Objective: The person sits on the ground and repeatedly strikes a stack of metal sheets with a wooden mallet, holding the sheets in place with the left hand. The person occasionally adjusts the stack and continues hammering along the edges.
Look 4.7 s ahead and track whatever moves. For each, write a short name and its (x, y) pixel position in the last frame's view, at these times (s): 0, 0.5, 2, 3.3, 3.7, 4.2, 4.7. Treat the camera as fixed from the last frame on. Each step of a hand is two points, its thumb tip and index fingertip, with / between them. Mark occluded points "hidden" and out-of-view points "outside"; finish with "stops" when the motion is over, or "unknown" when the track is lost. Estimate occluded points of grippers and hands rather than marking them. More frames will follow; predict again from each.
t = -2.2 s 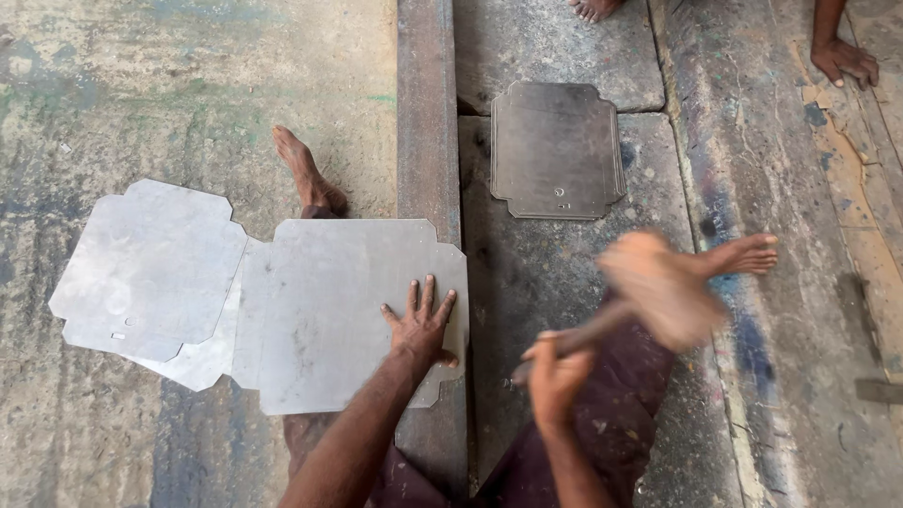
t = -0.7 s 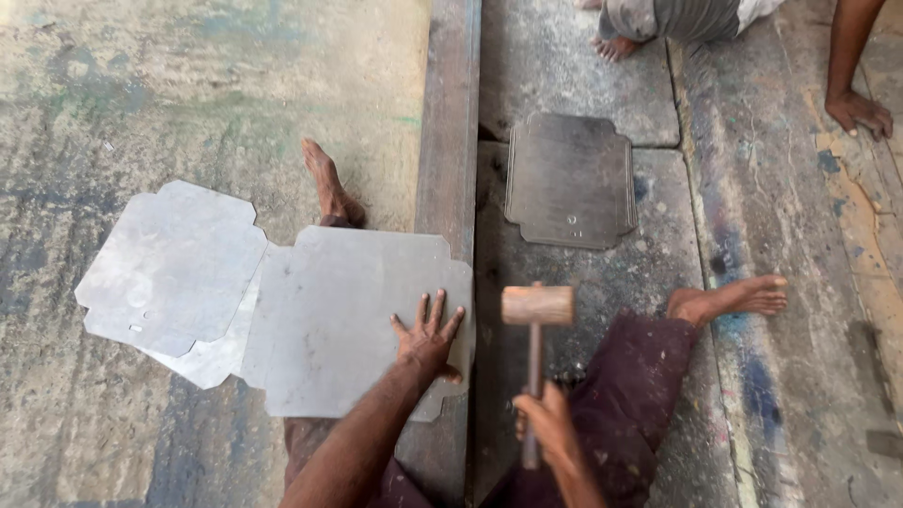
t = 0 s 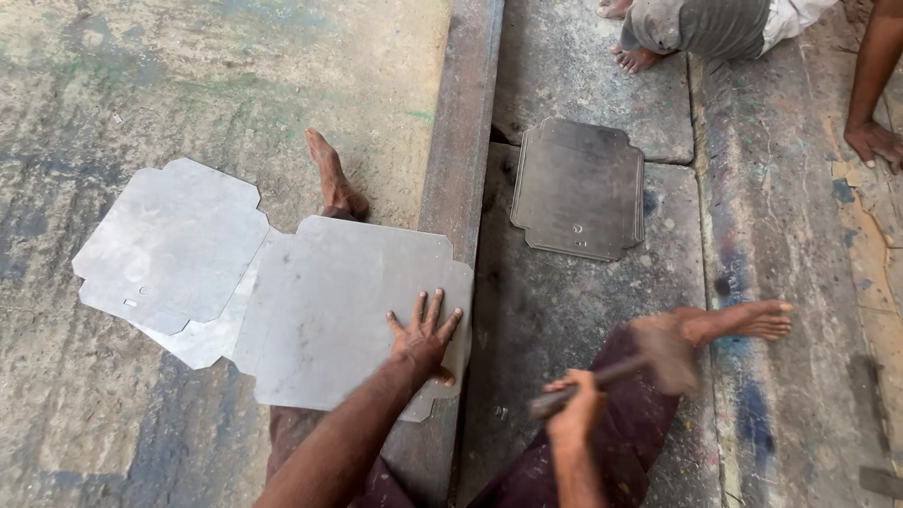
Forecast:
wooden mallet: (642, 365) (582, 293) (497, 385) (514, 342) (519, 409) stops
notched silver metal sheet: (357, 317) (350, 318) (350, 320) (357, 317) (359, 311) (361, 268) (345, 303)
left hand: (448, 391)/(459, 310) (443, 388)/(453, 309) (439, 393)/(451, 311) (449, 385)/(453, 309) (357, 405)/(395, 365) (349, 308)/(401, 283) (370, 238)/(378, 204)
right hand: (579, 368)/(582, 371) (551, 367)/(560, 357) (493, 455)/(498, 445) (493, 400)/(500, 394) (507, 439)/(514, 427) (511, 443)/(527, 417) (509, 445)/(527, 424)

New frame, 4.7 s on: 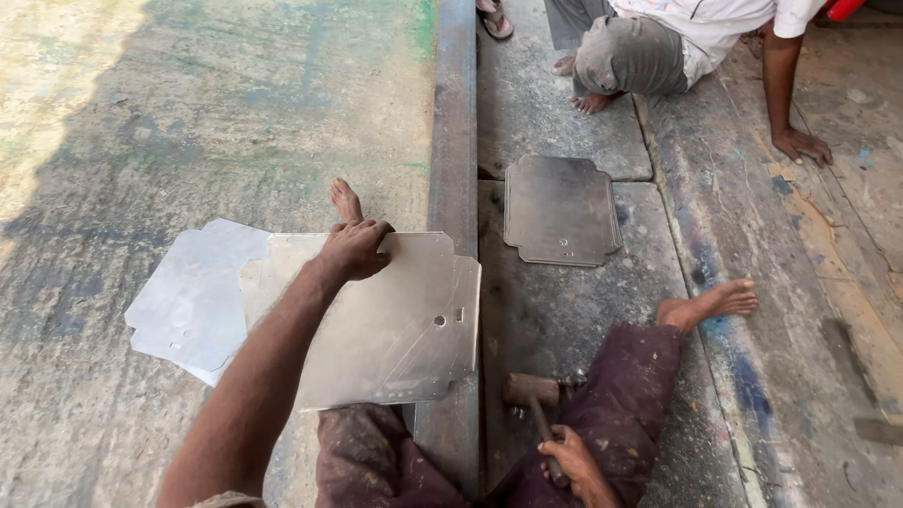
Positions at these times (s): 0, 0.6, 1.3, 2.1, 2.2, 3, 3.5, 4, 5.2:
wooden mallet: (536, 406) (536, 397) (527, 281) (548, 336) (490, 340) (550, 379) (486, 385) (483, 388) (503, 269)
left hand: (387, 258)/(391, 231) (448, 391)/(441, 347) (436, 392)/(428, 353) (447, 391)/(442, 347) (441, 394)/(435, 354) (446, 390)/(442, 349) (451, 390)/(447, 351) (452, 392)/(447, 353) (464, 386)/(458, 348)
right hand: (531, 438)/(545, 422) (524, 430)/(528, 433) (509, 360)/(511, 345) (502, 387)/(513, 378) (480, 410)/(485, 400) (511, 431)/(522, 424) (488, 459)/(497, 448) (481, 461)/(486, 453) (500, 335)/(506, 347)

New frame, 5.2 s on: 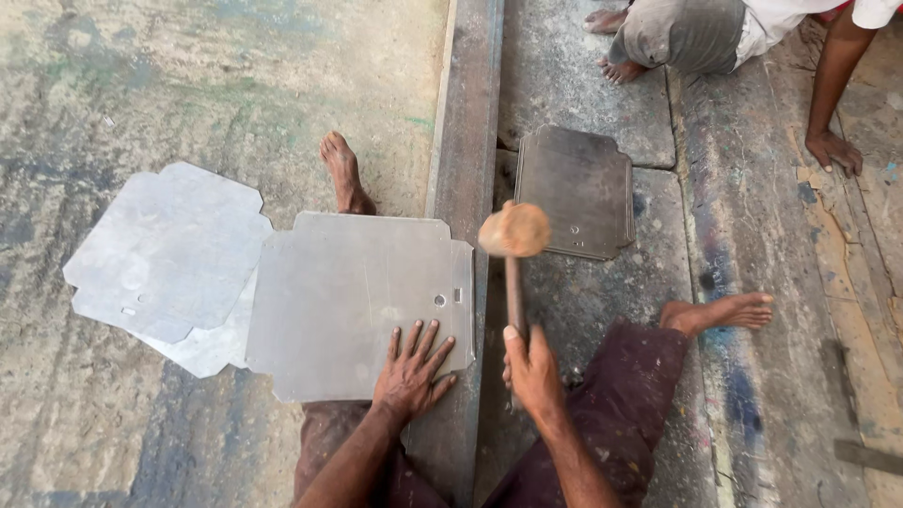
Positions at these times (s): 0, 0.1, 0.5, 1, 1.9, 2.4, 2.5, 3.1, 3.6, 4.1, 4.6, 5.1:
wooden mallet: (514, 261) (575, 262) (530, 254) (495, 288) (531, 367) (672, 429) (504, 370) (569, 365) (711, 381) (734, 403) (505, 330) (502, 292)
left hand: (457, 380)/(453, 337) (457, 377)/(454, 335) (454, 377)/(451, 333) (449, 375)/(444, 331) (457, 371)/(448, 326) (450, 372)/(441, 326) (449, 374)/(440, 328) (449, 371)/(439, 326) (448, 355)/(445, 327) (447, 338)/(436, 301) (447, 338)/(423, 299) (448, 337)/(425, 300)
right hand: (504, 334)/(507, 345) (523, 320)/(522, 329) (509, 314)/(515, 323) (503, 358)/(508, 369) (512, 423)/(514, 424) (564, 434)/(558, 429) (512, 429)/(519, 433) (537, 446)/(540, 434) (564, 434)/(555, 425) (581, 422)/(571, 400) (522, 374)/(526, 378) (522, 369)/(523, 382)

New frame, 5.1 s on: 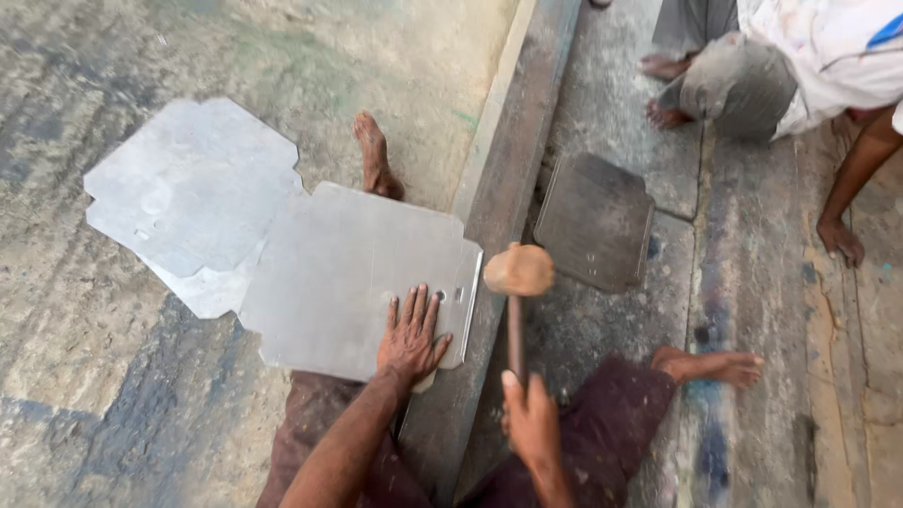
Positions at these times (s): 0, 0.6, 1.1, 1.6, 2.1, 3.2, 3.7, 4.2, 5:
wooden mallet: (515, 299) (752, 308) (631, 291) (500, 270) (554, 270) (493, 317) hidden hidden (501, 384)
notched silver metal sheet: (363, 282) (364, 283) (364, 283) (363, 284) (361, 284) (371, 279) (398, 221) (409, 293) (381, 293)
left hand: (451, 332)/(435, 290) (453, 332)/(437, 289) (452, 330)/(436, 288) (453, 325)/(438, 283) (452, 325)/(437, 284) (310, 313)/(296, 311) (420, 210)/(426, 175) (436, 393)/(475, 358) (439, 385)/(459, 313)
right hand: (519, 377)/(517, 390) (606, 369)/(593, 361) (563, 329)/(559, 325) (514, 329)/(521, 340) (528, 335)/(524, 347) (489, 377)/(497, 394) unknown

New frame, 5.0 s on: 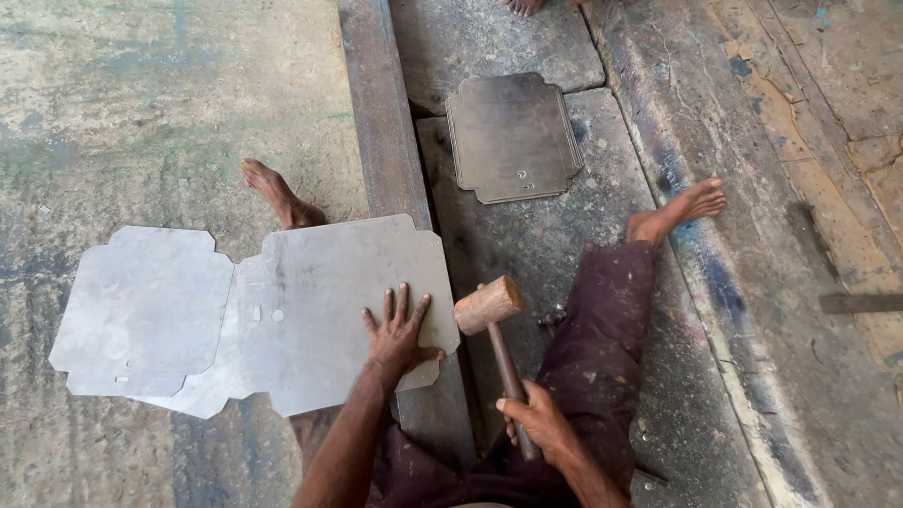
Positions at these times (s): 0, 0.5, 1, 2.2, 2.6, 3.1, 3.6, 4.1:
wooden mallet: (497, 332) (494, 328) (621, 329) (508, 370) (649, 284) (500, 253) (515, 243) (549, 265)
left hand: (444, 362)/(429, 291) (447, 361)/(427, 290) (446, 362)/(426, 290) (444, 362)/(431, 291) (451, 347)/(432, 288) stops
right hand: (498, 402)/(502, 397) (499, 400)/(502, 391) (571, 396)/(578, 378) (517, 429)/(520, 426) (612, 365)/(618, 358) (491, 300)/(495, 294) (506, 298)/(510, 294) (533, 328)/(538, 320)

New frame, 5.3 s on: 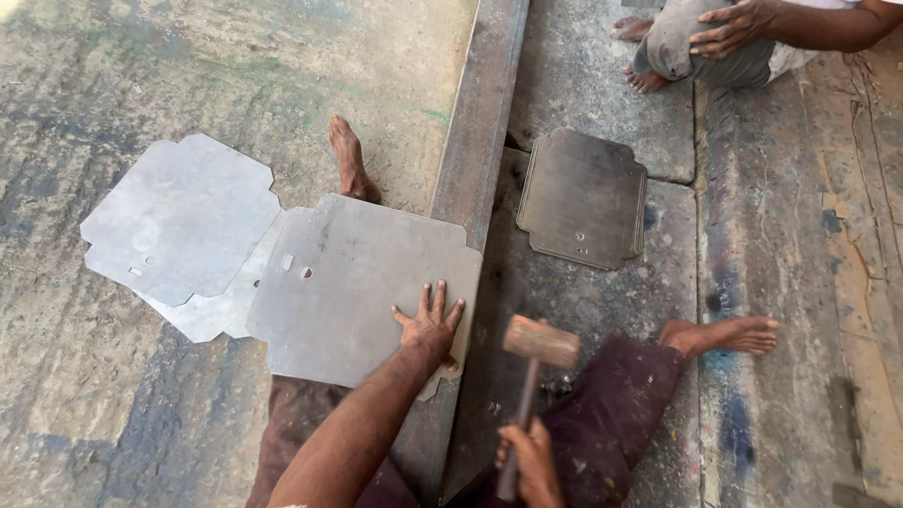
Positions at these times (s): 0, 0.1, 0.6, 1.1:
wooden mallet: (533, 368) (627, 386) (596, 412) (518, 349)
right hand: (506, 425)/(513, 417) (555, 427)/(561, 424) (533, 427)/(539, 428) (500, 402)/(508, 397)

